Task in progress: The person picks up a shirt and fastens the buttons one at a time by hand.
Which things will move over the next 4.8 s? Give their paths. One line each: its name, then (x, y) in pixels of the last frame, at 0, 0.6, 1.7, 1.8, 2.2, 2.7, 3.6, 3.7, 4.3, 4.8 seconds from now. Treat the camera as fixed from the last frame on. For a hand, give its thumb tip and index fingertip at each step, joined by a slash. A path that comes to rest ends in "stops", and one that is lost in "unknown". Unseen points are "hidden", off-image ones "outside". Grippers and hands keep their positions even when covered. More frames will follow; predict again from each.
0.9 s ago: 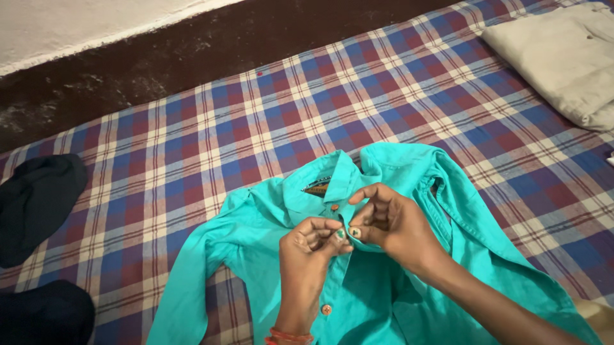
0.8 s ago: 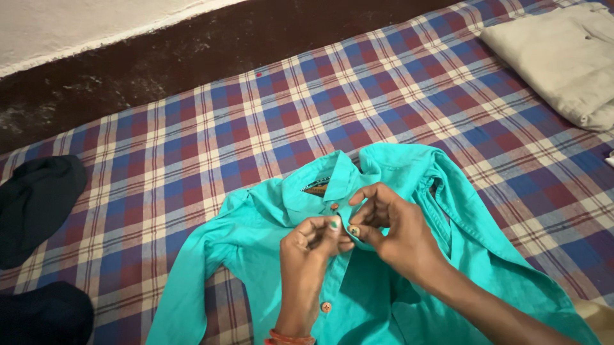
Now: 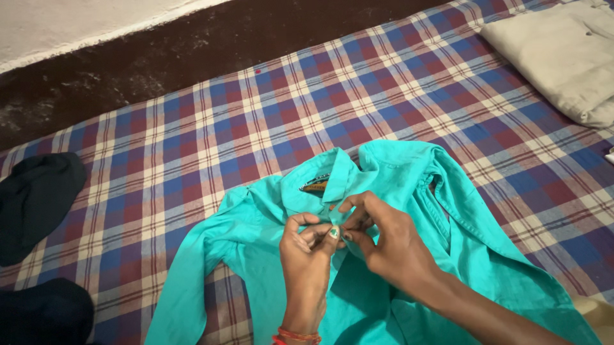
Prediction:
turquoise button-up shirt: (357, 280) (356, 280) (356, 285) (355, 280) (349, 231) (348, 231) (348, 237) (346, 236) (348, 241) (350, 242)
left hand: (337, 227)/(321, 219) (335, 228)/(310, 216) (269, 226)/(232, 205) (263, 230)/(228, 208) (186, 187)/(177, 180) (342, 284)/(345, 258) (326, 244)/(323, 235) (323, 245)/(321, 237) (335, 238)/(332, 238) (343, 235)/(342, 230)
right hand: (347, 235)/(344, 210) (343, 237)/(343, 219) (388, 193)/(405, 159) (379, 196)/(398, 156) (390, 113)/(395, 103) (371, 260)/(364, 233) (346, 245)/(354, 222) (353, 245)/(354, 225) (361, 230)/(364, 226) (350, 231)/(351, 209)

